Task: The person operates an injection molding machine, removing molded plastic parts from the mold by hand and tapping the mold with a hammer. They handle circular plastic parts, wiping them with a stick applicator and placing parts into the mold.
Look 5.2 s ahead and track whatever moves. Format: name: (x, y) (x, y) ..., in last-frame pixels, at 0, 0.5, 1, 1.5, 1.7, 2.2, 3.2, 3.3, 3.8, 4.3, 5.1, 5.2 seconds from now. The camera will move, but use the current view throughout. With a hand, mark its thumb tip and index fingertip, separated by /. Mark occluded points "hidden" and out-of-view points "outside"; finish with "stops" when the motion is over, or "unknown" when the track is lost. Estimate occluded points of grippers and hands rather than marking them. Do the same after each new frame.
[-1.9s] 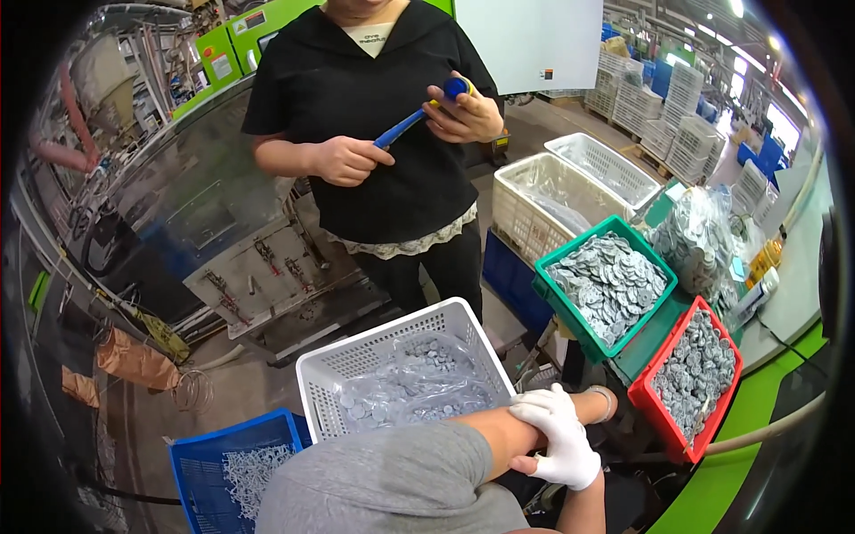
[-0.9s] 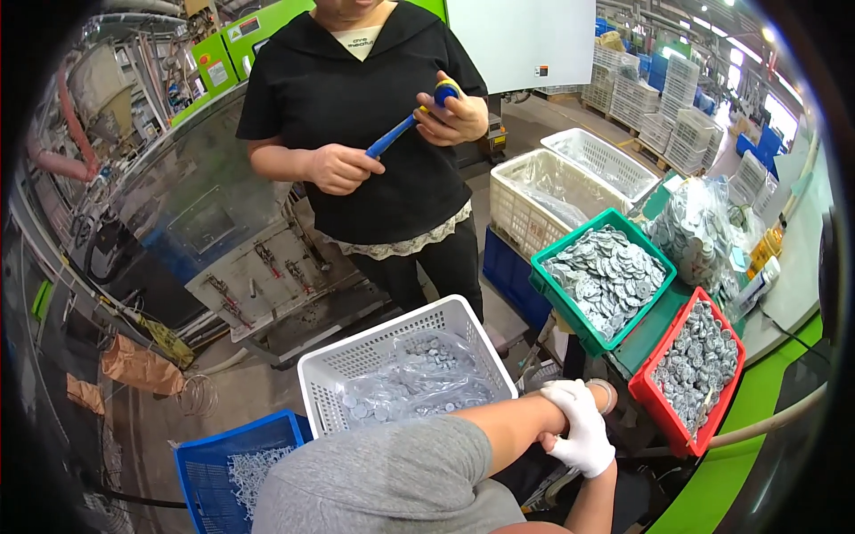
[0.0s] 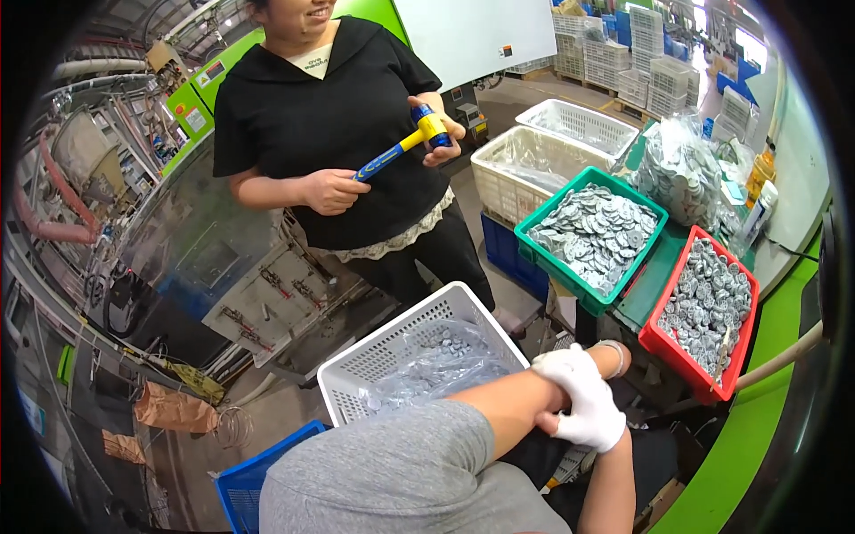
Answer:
left hand: (564, 348)/(556, 349) (537, 324)/(528, 326) (591, 333)/(581, 328) (623, 372)/(628, 374) (595, 348)/(596, 352) (558, 387)/(558, 387) (618, 381)/(612, 370) (617, 366)/(602, 366) (569, 456)/(552, 449) (573, 401)/(572, 385) (541, 445)/(535, 433) (547, 446)/(541, 433)
right hand: (540, 418)/(541, 370) (548, 416)/(549, 366) (548, 410)/(551, 363) (624, 386)/(622, 379) (624, 385)/(625, 379) (597, 401)/(605, 403) (623, 388)/(626, 389) (643, 389)/(645, 391) (683, 453)/(674, 476) (614, 510)/(629, 510) (627, 512)/(611, 528) (634, 514)/(618, 526)

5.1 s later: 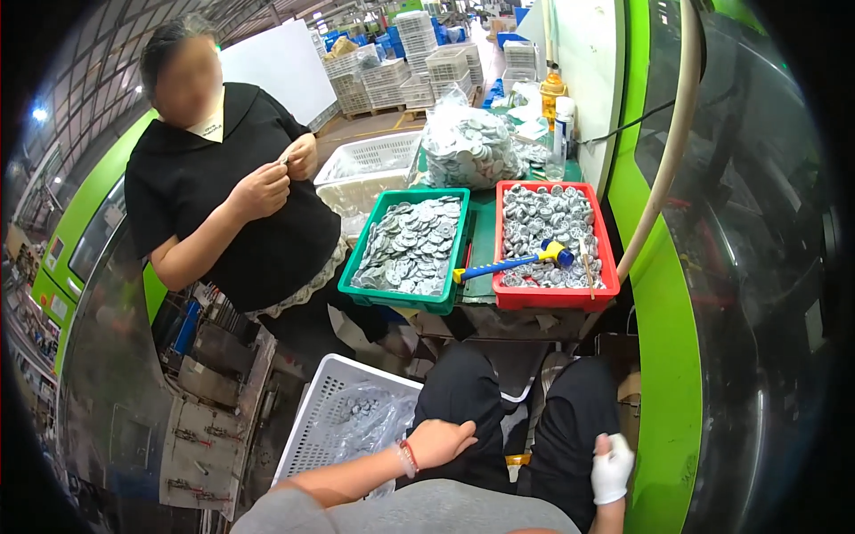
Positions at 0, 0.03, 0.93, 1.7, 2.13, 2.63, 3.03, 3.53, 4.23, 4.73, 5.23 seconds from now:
left hand: (475, 443)/(462, 437) (480, 440)/(467, 434) (597, 358)/(599, 358) (574, 342)/(562, 350) (562, 361)/(540, 364) (561, 359)/(550, 354) (588, 369)/(581, 359) (596, 368)/(587, 363) (570, 331)/(569, 329) (561, 331)/(564, 346) (571, 409)/(553, 401)
right hand: (601, 436)/(602, 455) (610, 432)/(608, 449) (552, 170)/(546, 161) (611, 361)/(606, 360) (611, 465)/(606, 466) (596, 388)/(583, 391) (623, 383)/(617, 386) (623, 373)/(613, 376) outside outside (611, 449)/(616, 444)

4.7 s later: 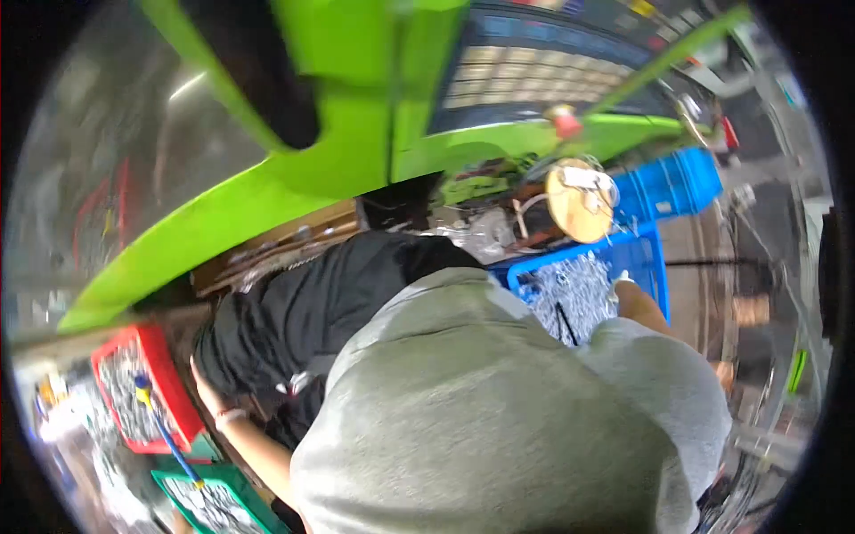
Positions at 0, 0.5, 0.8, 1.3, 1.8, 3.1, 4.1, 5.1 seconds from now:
grey ridged plastic disc: hidden hidden hidden hidden hidden (148, 439) (175, 456) (171, 439)
grey ridged plastic disc: hidden hidden hidden hidden hidden (140, 432) (139, 402) (152, 430)
left hand: (193, 361)/(207, 344) (230, 351)/(231, 372) (222, 365)/(198, 365) (219, 357)/(201, 355) (207, 347)/(196, 350) (155, 453)/(151, 441) (177, 486)/(145, 450) (164, 462)/(143, 431)
right hand: (608, 278)/(615, 283) (296, 225)/(292, 220) (318, 215)/(317, 207) (277, 212)/(285, 205) (244, 249)/(247, 239) (137, 435)/(141, 434) (117, 388)/(124, 397) (133, 352)/(120, 350)

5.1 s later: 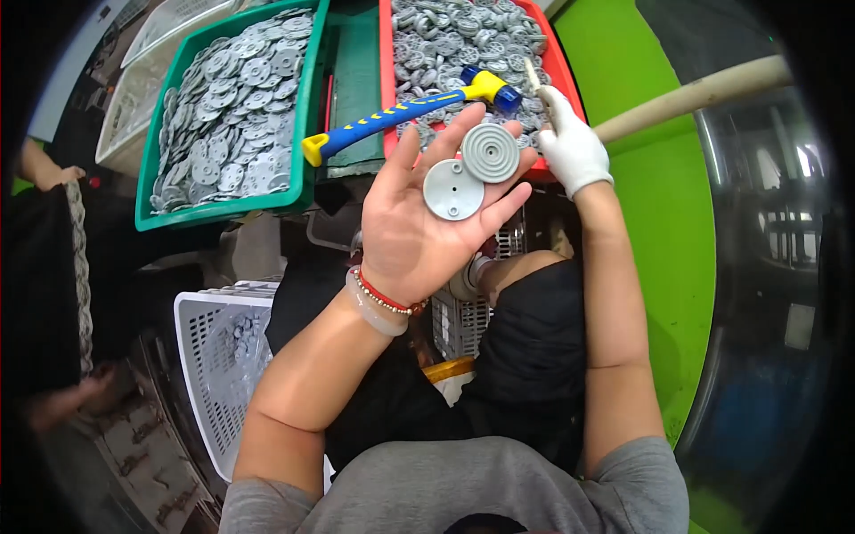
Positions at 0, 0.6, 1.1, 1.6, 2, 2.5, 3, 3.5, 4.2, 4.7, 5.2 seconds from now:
wooden stick applicator with cloth tip: (541, 96) (573, 204) (517, 223) (576, 112) (786, 312) (542, 134) (591, 169) (601, 181) (577, 225) (625, 173) (623, 181)
grey ridged plastic disc: (453, 190) (421, 171) (413, 166) (420, 171) (432, 181) (447, 189) (454, 206) (465, 211) (439, 192) (468, 183) (524, 204)
grey ridged plastic disc: (490, 152) (451, 126) (441, 118) (455, 128) (463, 141) (485, 147) (542, 159) (541, 173) (486, 141) (519, 137) (570, 174)
left hand: (404, 124)/(481, 107) (352, 114)/(442, 82) (364, 109)/(427, 68) (385, 113)/(440, 71) (415, 134)/(450, 93) (448, 142)/(484, 101) (418, 124)/(513, 135) (415, 126)/(525, 142) (386, 123)/(475, 105) (410, 109)/(511, 98) (503, 131)/(575, 138)
right hand: (547, 122)/(551, 93) (686, 270)/(590, 220) (618, 247)/(536, 223) (606, 236)/(600, 148) (751, 296)/(777, 289) (502, 181)/(514, 156) (580, 146)/(561, 139) (573, 162)/(573, 148) (640, 275)/(570, 232) (640, 232)/(615, 181) (583, 188)/(611, 169)

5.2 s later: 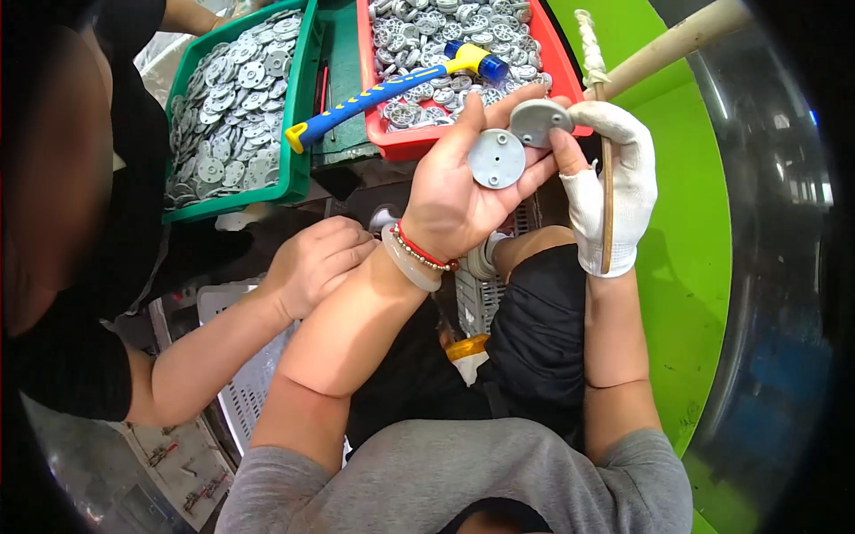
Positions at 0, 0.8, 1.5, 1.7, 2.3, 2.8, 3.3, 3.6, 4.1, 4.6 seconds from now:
wooden stick applicator with cloth tip: (603, 127) (544, 138) (588, 93) (598, 152) (572, 135) (574, 132) (589, 130) (584, 129) (557, 135) (588, 130)
grey ridged plastic disc: (497, 159) (439, 148) (473, 129) (535, 148) hidden hidden hidden hidden (482, 149) (538, 144)
grey ridged plastic disc: (540, 123) (503, 135) (530, 129) (562, 133) (536, 126) (541, 132) (546, 131) (539, 139) (517, 136) (560, 136)
left hand: (463, 90)/(541, 88) (418, 108)/(446, 112) (387, 85)/(490, 67) (506, 105)/(555, 91) (524, 107)/(541, 88) (536, 112)/(545, 96) (546, 113)/(553, 101) (528, 117)/(541, 104) (471, 118)/(494, 102) (530, 111)/(547, 97)
right hand: (556, 136)/(582, 111) (493, 185)/(517, 170) (541, 150)/(554, 157) (565, 169)/(578, 169) (554, 154)/(561, 134) (558, 138)/(566, 112) (569, 144)/(582, 119) (558, 141)/(570, 122) (527, 132)/(538, 110) (561, 131)/(572, 114)

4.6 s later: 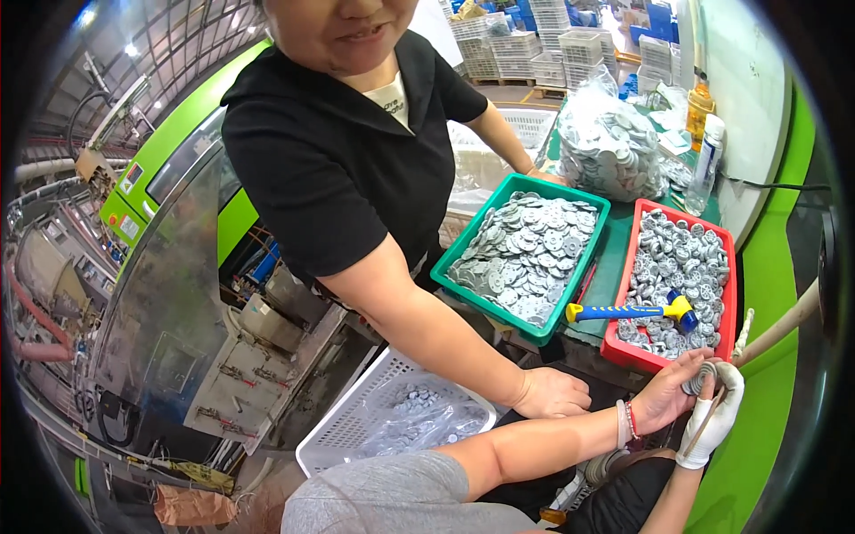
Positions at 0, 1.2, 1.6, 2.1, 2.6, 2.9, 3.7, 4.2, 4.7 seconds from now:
grey ridged plastic disc: (693, 382) (683, 367) (683, 379) (686, 380) (691, 377) (685, 383) (687, 373) (692, 373) (676, 366)
grey ridged plastic disc: (708, 380) (705, 364) (704, 375) (705, 376) (707, 373) (702, 376) (712, 381) (708, 373) (707, 360)
left hand: (698, 358)/(712, 351) (662, 324)/(700, 340) (662, 332)/(705, 352) (667, 332)/(707, 351) (681, 334)/(713, 346) (680, 343)/(711, 345) (695, 391)/(691, 330) (700, 402)/(692, 327) (664, 329)/(699, 337)
right hand: (710, 377)/(721, 367) (715, 362)/(727, 353) (717, 370)/(730, 360) (715, 370)/(726, 359) (714, 367)/(724, 353) (698, 383)/(712, 363) (731, 371)/(726, 369) (722, 365)/(724, 361) (699, 384)/(712, 374)

